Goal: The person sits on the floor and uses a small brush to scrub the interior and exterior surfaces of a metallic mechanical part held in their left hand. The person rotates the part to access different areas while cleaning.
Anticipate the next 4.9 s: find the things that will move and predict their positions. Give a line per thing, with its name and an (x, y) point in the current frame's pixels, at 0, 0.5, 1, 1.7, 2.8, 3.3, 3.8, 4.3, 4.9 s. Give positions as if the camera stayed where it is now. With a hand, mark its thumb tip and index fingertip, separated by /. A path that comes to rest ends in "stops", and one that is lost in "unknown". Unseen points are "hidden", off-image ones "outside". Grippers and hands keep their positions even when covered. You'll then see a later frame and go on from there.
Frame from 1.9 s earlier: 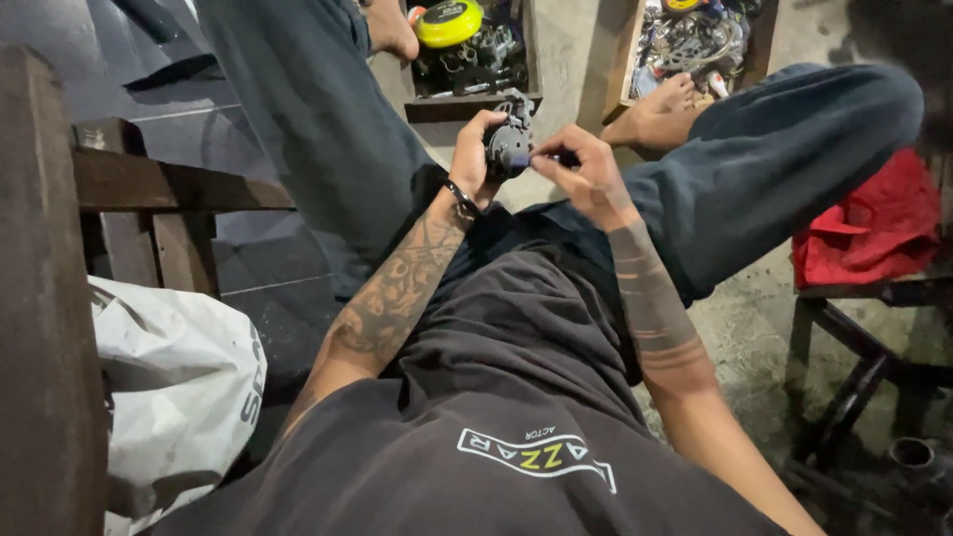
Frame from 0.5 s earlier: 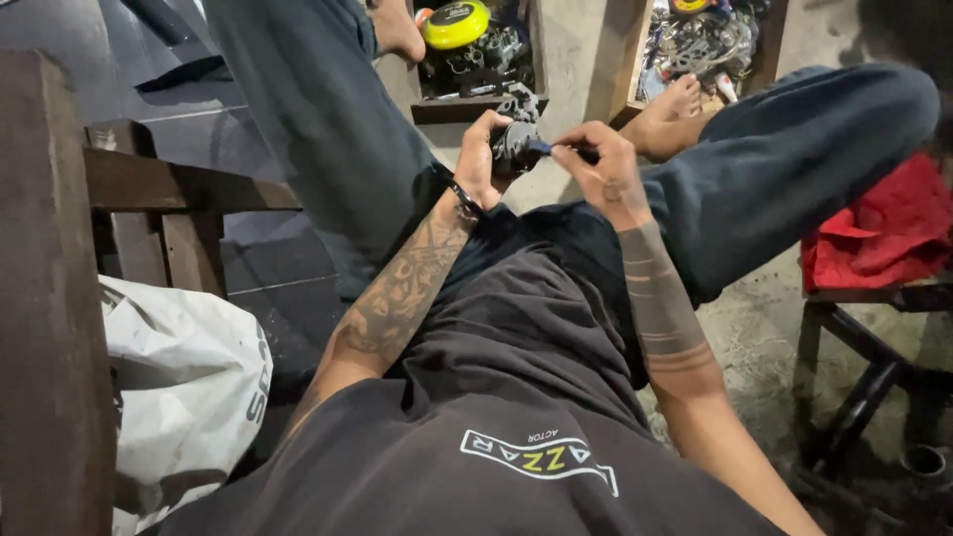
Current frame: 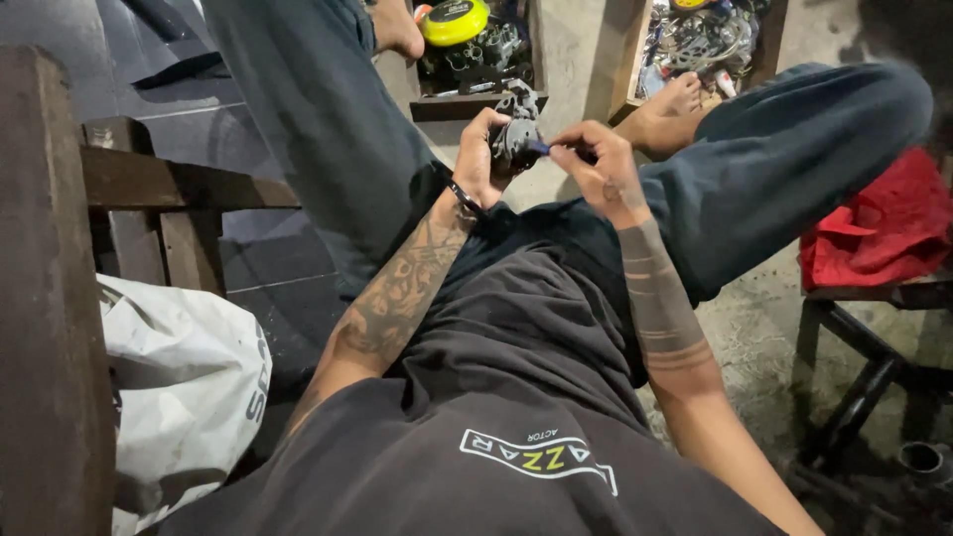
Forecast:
left hand: (514, 119)/(520, 121) (509, 123)/(515, 125) (509, 121)/(512, 125) (511, 120)/(520, 123) (511, 109)/(516, 116) (500, 114)/(509, 121) (480, 100)/(497, 103) (492, 100)/(512, 103) (519, 110)/(531, 112)
right hand: (553, 142)/(552, 134) (556, 142)/(556, 139) (551, 143)/(553, 135) (552, 142)/(554, 133) (543, 152)/(541, 143) (545, 146)/(545, 139) (544, 140)/(545, 140) (546, 136)/(546, 134) (564, 126)/(561, 125)

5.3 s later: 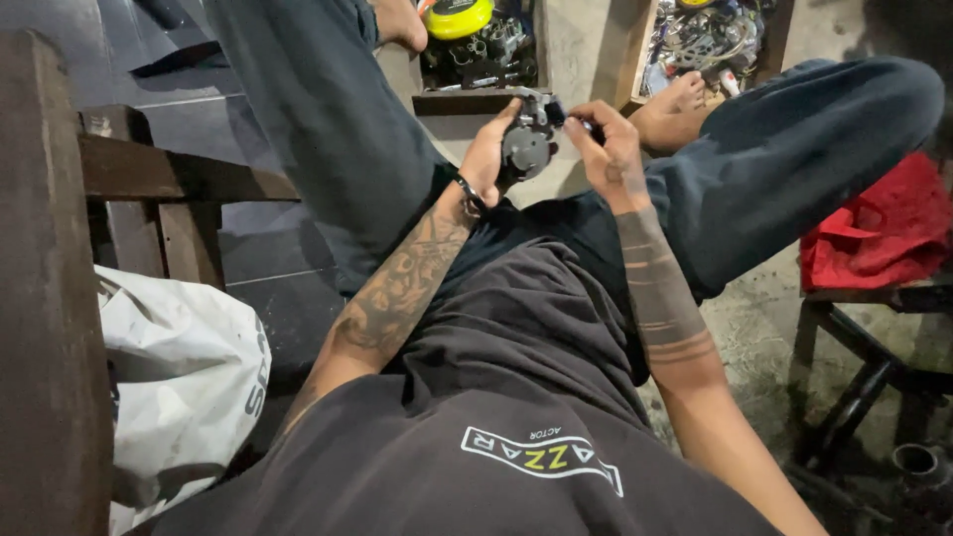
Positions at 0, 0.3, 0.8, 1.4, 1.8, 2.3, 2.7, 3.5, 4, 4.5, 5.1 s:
gray metal mechanical part: (527, 140) (511, 130) (506, 125) (522, 124) (518, 124) (521, 129) (526, 137) stops
left hand: (512, 95)/(537, 104) (475, 89)/(491, 97) (492, 91)/(511, 99) (515, 89)/(537, 104) (503, 89)/(524, 103) (503, 93)/(523, 94) (515, 104)/(527, 111) (530, 114)/(529, 126) stops

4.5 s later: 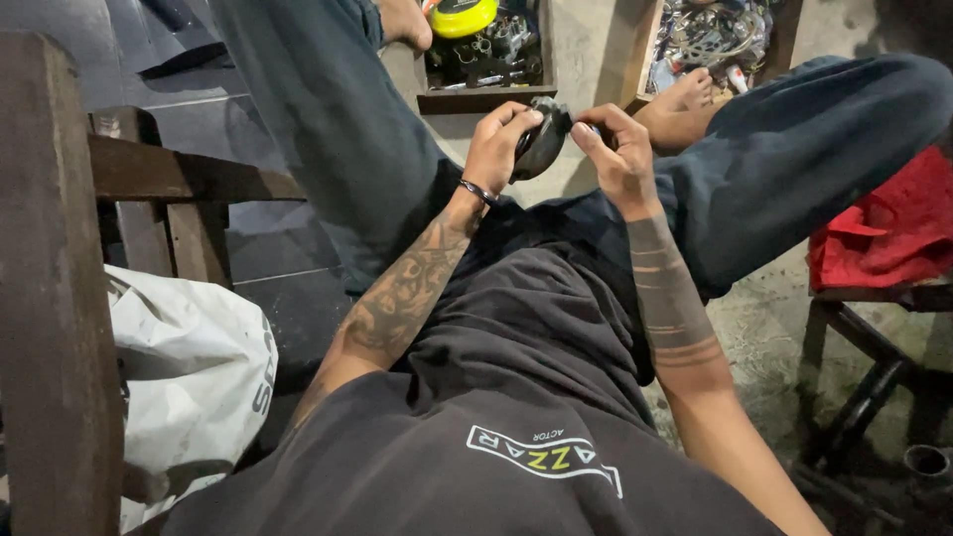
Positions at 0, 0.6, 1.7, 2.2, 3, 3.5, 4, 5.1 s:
gray metal mechanical part: (542, 140) (536, 139) (522, 123) (518, 125) (517, 122) (507, 111) (473, 121) (513, 142)
small blue brush: (593, 131) (590, 130) (585, 132) (598, 114) (569, 151) (567, 150) (547, 226) (576, 126)
left hand: (541, 114)/(541, 122) (536, 112)/(537, 120) (515, 86)/(532, 95) (504, 87)/(518, 89) (501, 83)/(529, 99) (482, 83)/(526, 90) (440, 104)/(483, 89) (487, 122)/(518, 128)
right hand: (576, 123)/(573, 120) (574, 125)/(573, 120) (568, 129)/(567, 128) (585, 120)/(594, 114) (547, 149)/(550, 146) (550, 150)/(549, 148) (514, 237)/(535, 208) (558, 124)/(569, 119)

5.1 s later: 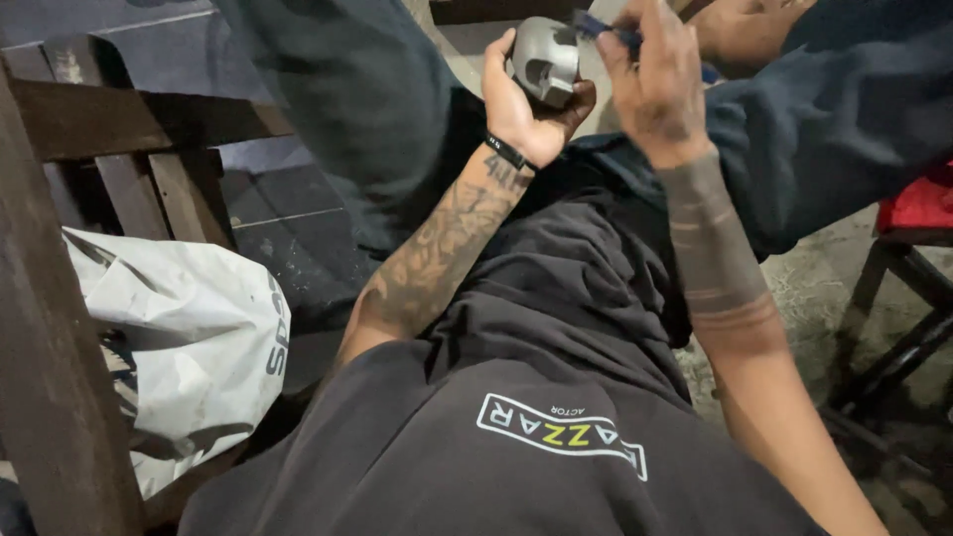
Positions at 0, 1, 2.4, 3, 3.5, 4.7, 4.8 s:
gray metal mechanical part: (545, 63) (528, 57) (533, 54) (551, 57) (562, 55) (571, 49) (568, 50)
small blue brush: (628, 40) (614, 54) (594, 63) (622, 40) (628, 33) (637, 27) (635, 18)
left hand: (514, 36)/(553, 43) (491, 34)/(530, 41) (502, 23)/(541, 46) (530, 13)/(555, 49) (546, 10)/(567, 45) (550, 6)/(572, 22) (545, 6)/(574, 31)
right hand: (605, 38)/(620, 31) (570, 51)/(588, 48) (568, 63)/(574, 56) (600, 34)/(602, 43) (613, 26)/(612, 44) (630, 28)/(624, 26) (630, 22)/(627, 22)

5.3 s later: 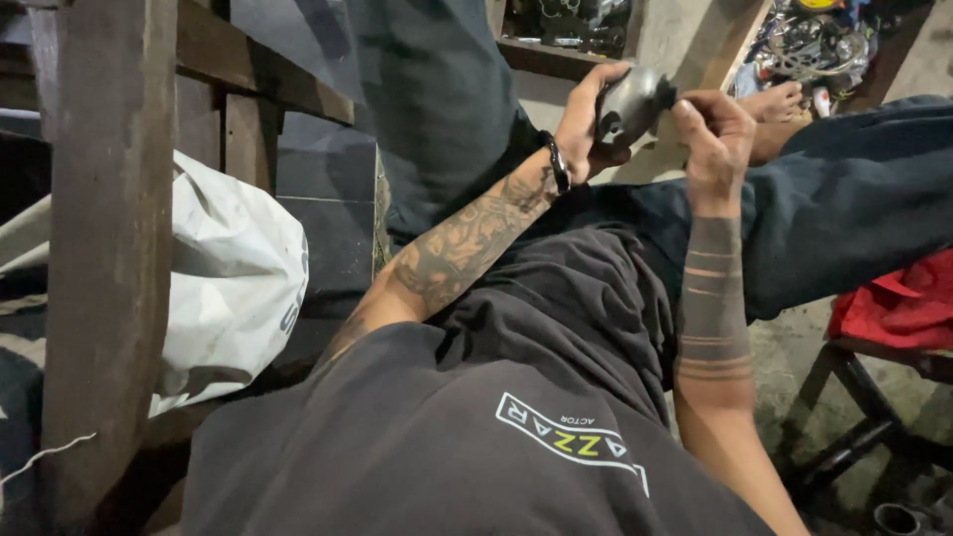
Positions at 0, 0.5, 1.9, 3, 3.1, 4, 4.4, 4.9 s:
left hand: (622, 63)/(636, 79) (619, 66)/(632, 90) (621, 67)/(624, 104) (622, 68)/(625, 101) (621, 68)/(623, 101) (624, 66)/(623, 104) stops

